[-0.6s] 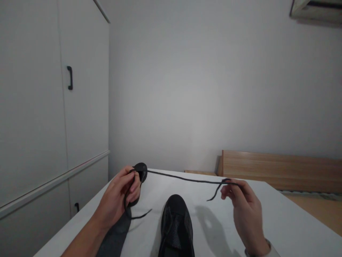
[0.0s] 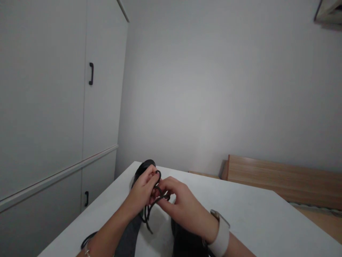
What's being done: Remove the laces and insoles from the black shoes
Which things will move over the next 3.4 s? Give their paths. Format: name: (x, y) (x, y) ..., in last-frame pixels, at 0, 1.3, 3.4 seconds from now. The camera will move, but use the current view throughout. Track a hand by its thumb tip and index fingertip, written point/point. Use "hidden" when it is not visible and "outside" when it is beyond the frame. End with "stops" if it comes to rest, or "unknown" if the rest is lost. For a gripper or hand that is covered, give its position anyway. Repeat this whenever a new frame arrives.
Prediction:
black shoelace: (155, 200) (133, 217) (133, 217)
black shoe: (186, 243) (185, 222) (182, 209)
left hand: (160, 173)/(159, 180) (188, 211)/(200, 218) (154, 230)/(156, 228)
right hand: (158, 200)/(155, 197) (185, 241)/(177, 243) (178, 237)/(167, 231)

